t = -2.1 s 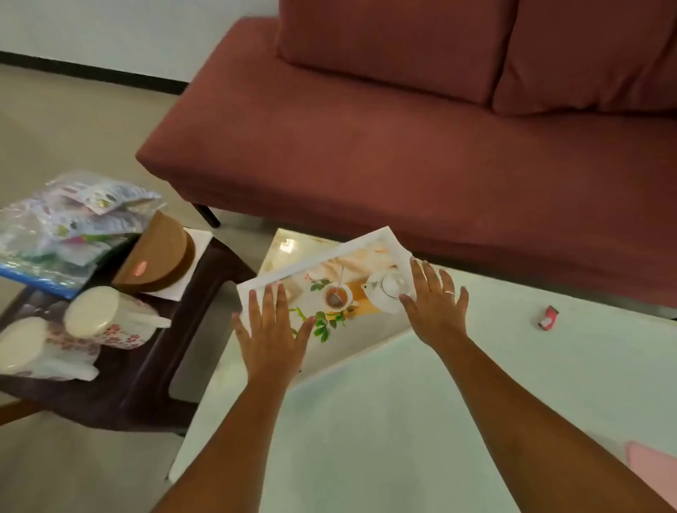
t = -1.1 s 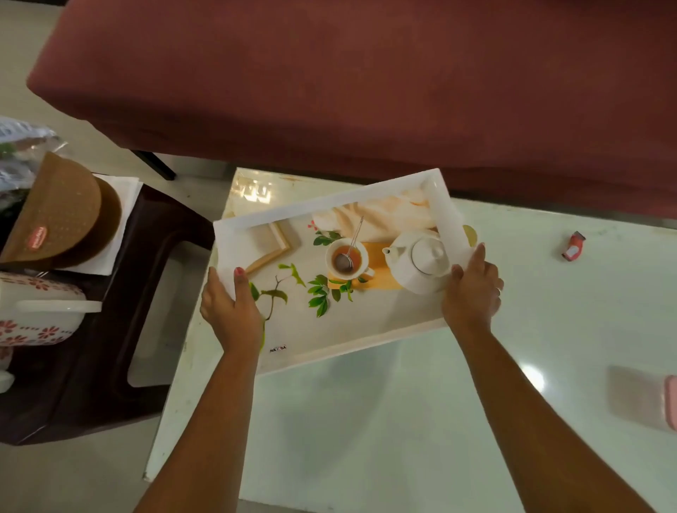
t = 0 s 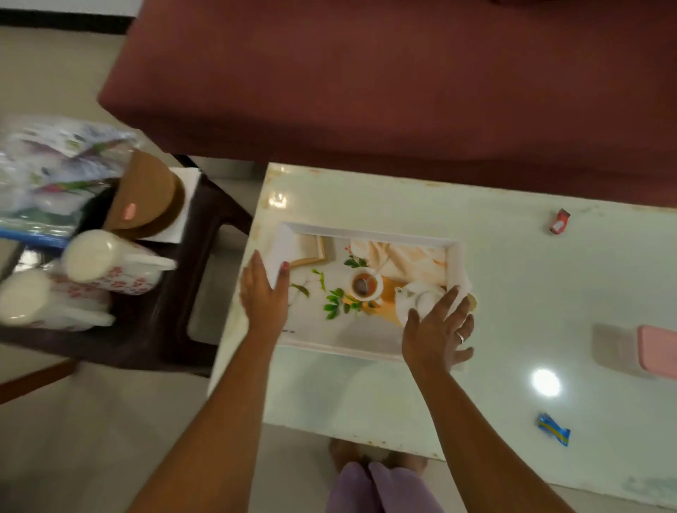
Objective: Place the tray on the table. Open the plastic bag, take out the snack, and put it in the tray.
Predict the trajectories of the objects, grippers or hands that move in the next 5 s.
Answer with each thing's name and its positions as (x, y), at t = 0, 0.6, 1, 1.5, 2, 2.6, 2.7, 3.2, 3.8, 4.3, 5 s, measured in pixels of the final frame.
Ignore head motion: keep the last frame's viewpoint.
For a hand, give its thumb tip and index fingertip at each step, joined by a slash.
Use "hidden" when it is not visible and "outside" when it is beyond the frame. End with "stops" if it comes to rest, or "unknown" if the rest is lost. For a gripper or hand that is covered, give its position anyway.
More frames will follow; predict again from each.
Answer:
clear zip bag with blue seal: (61, 178) (61, 178) (61, 178) (89, 185) (72, 160) outside outside (178, 211) (312, 248) (291, 273) (333, 312)
left hand: (281, 263)/(253, 250) outside outside outside outside outside outside outside unknown
right hand: (410, 312)/(453, 288) (71, 263)/(89, 195) outside (6, 252)/outside outside outside outside outside unknown

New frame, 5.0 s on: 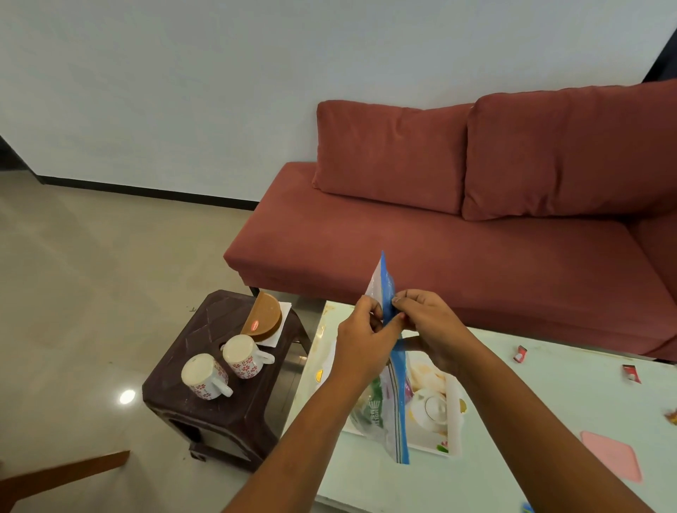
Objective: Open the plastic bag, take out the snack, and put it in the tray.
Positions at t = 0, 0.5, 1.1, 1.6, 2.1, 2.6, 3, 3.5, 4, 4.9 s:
clear zip bag with blue seal: (383, 376) (409, 371) (428, 403) (427, 404) (437, 412) (393, 398) (367, 363) (332, 341) (347, 330) (323, 319)
green Soya Sticks packet: (370, 404) (405, 388) (419, 414) (412, 409) (438, 422) (379, 405) (352, 364) (319, 361) (326, 357) (312, 317)
left hand: (398, 310)/(384, 322) (385, 303)/(391, 320) (395, 302)/(391, 326) (398, 309)/(410, 324) (422, 310)/(409, 324) (379, 305)/(374, 331) (341, 303)/(346, 318) (315, 295)/(318, 308) (332, 302)/(337, 313) (324, 324)/(324, 331)
right hand: (391, 297)/(382, 312) (411, 304)/(405, 320) (400, 310)/(398, 328) (411, 310)/(415, 324) (435, 321)/(438, 328) (387, 316)/(393, 338) (373, 295)/(372, 309) (347, 307)/(343, 319) (345, 299)/(349, 314) (334, 319)/(335, 320)

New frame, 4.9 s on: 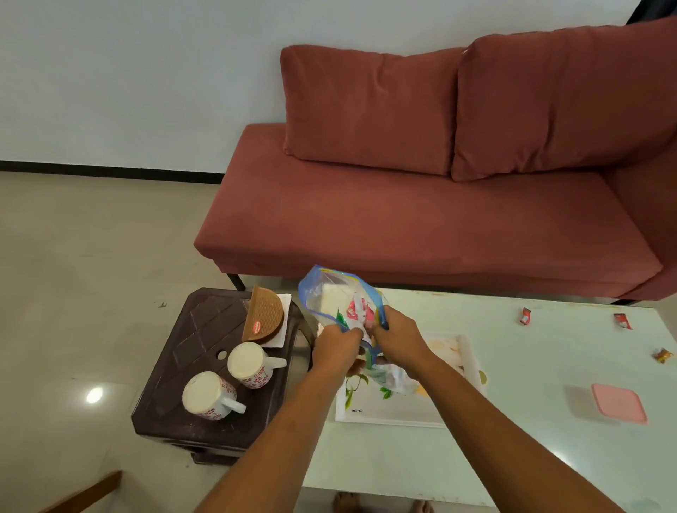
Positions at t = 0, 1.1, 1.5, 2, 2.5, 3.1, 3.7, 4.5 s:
clear zip bag with blue seal: (354, 323) (363, 361) (369, 346) (359, 337) (365, 336) (377, 336) (355, 333) (364, 335)
green Soya Sticks packet: (343, 323) (342, 363) (346, 333) (324, 339) (333, 337) (359, 329) (390, 352) (403, 344)
left hand: (359, 329)/(359, 336) (330, 348)/(335, 361) (335, 344)/(341, 337) (347, 350)/(355, 345) (351, 348)/(351, 351) (363, 339)/(356, 342) (341, 344)/(344, 333) (396, 346)/(376, 335)
right hand: (372, 323)/(370, 323) (355, 358)/(357, 356) (325, 348)/(341, 334) (333, 351)/(333, 333) (337, 349)/(344, 326) (368, 329)/(368, 322) (397, 344)/(386, 328) (408, 341)/(408, 330)

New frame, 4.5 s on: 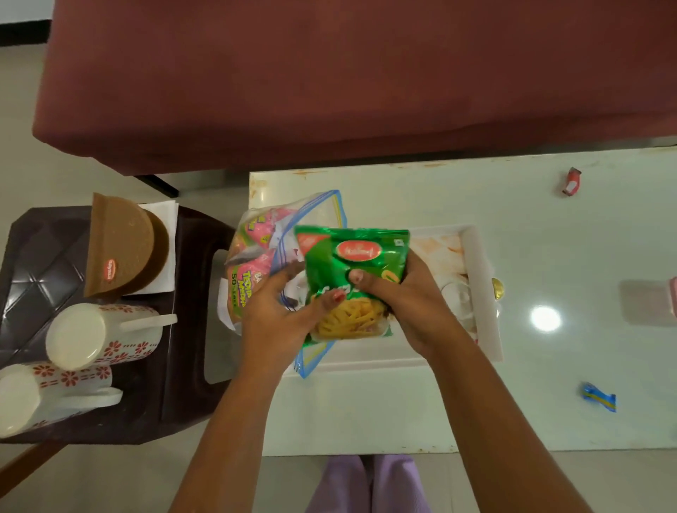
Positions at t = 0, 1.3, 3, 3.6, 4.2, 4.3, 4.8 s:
clear zip bag with blue seal: (280, 270) (303, 278) (286, 291) (280, 283) (295, 226) stops
green Soya Sticks packet: (352, 283) (475, 295) stops
pink Tedhe Medhe packet: hidden (289, 235) hidden (269, 250) (308, 220) (326, 224) (464, 242)
pink Tedhe Medhe packet: (250, 283) (260, 286) (244, 299) (249, 305) (243, 258) (242, 249) (258, 241)
left hand: (341, 286)/(310, 260) (343, 305)/(329, 268) (281, 333)/(283, 270) (281, 307)/(262, 252) (296, 242)/(283, 182) (294, 242)/(293, 185) (416, 253)/(408, 223)
right hand: (364, 272)/(370, 244) (486, 307)/(545, 333) unknown

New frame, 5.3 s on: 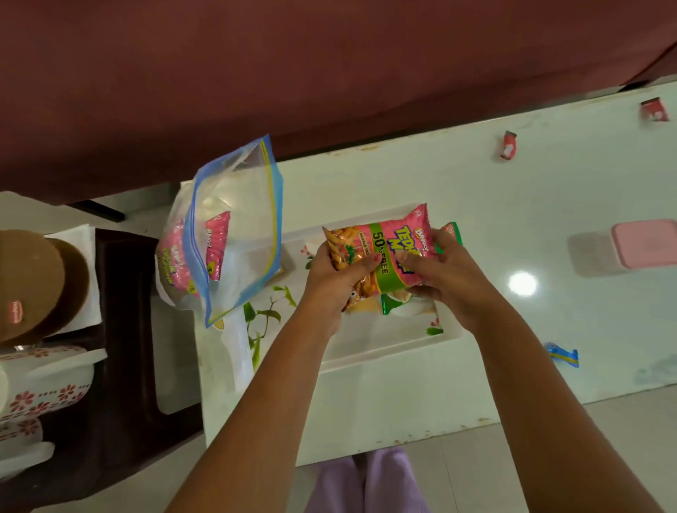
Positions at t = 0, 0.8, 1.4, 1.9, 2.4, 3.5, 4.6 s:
clear zip bag with blue seal: (220, 235) (220, 235) (220, 235) (220, 235) (215, 233) (219, 247) (246, 243)
pink Tedhe Medhe packet: (381, 254) (385, 236) (380, 239) (374, 242) stops
pink Tedhe Medhe packet: hidden hidden hidden hidden hidden (231, 210) (405, 299)
pink Tedhe Medhe packet: (188, 254) (188, 254) (188, 254) (188, 254) (192, 257) (217, 237) (417, 353)
left hand: (380, 257)/(359, 243) (367, 254)/(351, 235) (362, 258)/(342, 236) (356, 259)/(338, 239) (100, 250)/(91, 220) (163, 272)/(160, 259) (339, 343)/(331, 322)
right hand: (397, 254)/(405, 236) (388, 232)/(406, 225) (390, 245)/(404, 217) (380, 237)/(407, 204) (213, 253)/(208, 226) (226, 247)/(217, 255) (433, 357)/(424, 339)

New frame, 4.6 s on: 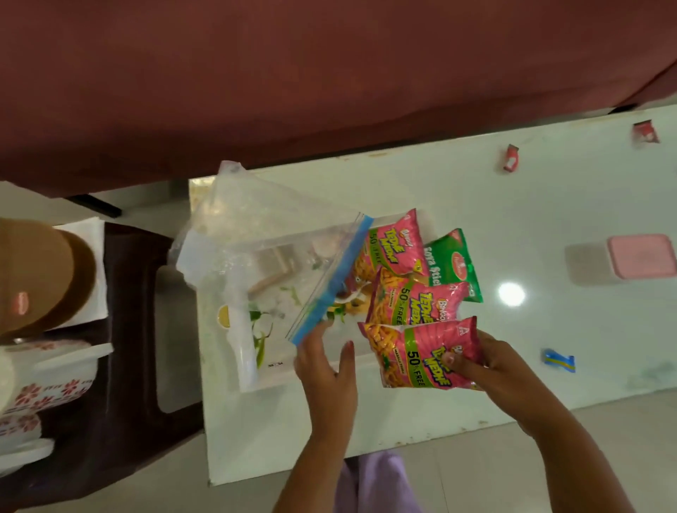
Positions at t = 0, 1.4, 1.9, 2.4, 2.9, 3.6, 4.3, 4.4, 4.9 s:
pink Tedhe Medhe packet: (415, 300) (399, 295) (389, 287) (391, 290) (390, 293) (395, 309) (399, 328) stops
pink Tedhe Medhe packet: (423, 354) (434, 344) (413, 333) (437, 333) (431, 329) (446, 333) (355, 291) (354, 289) (359, 286)
left hand: (348, 343)/(341, 322) (365, 303)/(358, 279) (367, 284)/(351, 258) (358, 279)/(348, 262) (370, 301)/(356, 280) (387, 318)/(374, 296) (335, 291)/(321, 279) (336, 290)/(322, 276) (358, 287)/(323, 274)
right hand: (442, 358)/(433, 340) (452, 344)/(440, 328) (425, 329)/(414, 314) (451, 331)/(438, 318) (445, 323)/(429, 318) (463, 328)/(448, 319) (367, 285)/(374, 273) (365, 284)/(371, 272) (420, 299)/(433, 275)

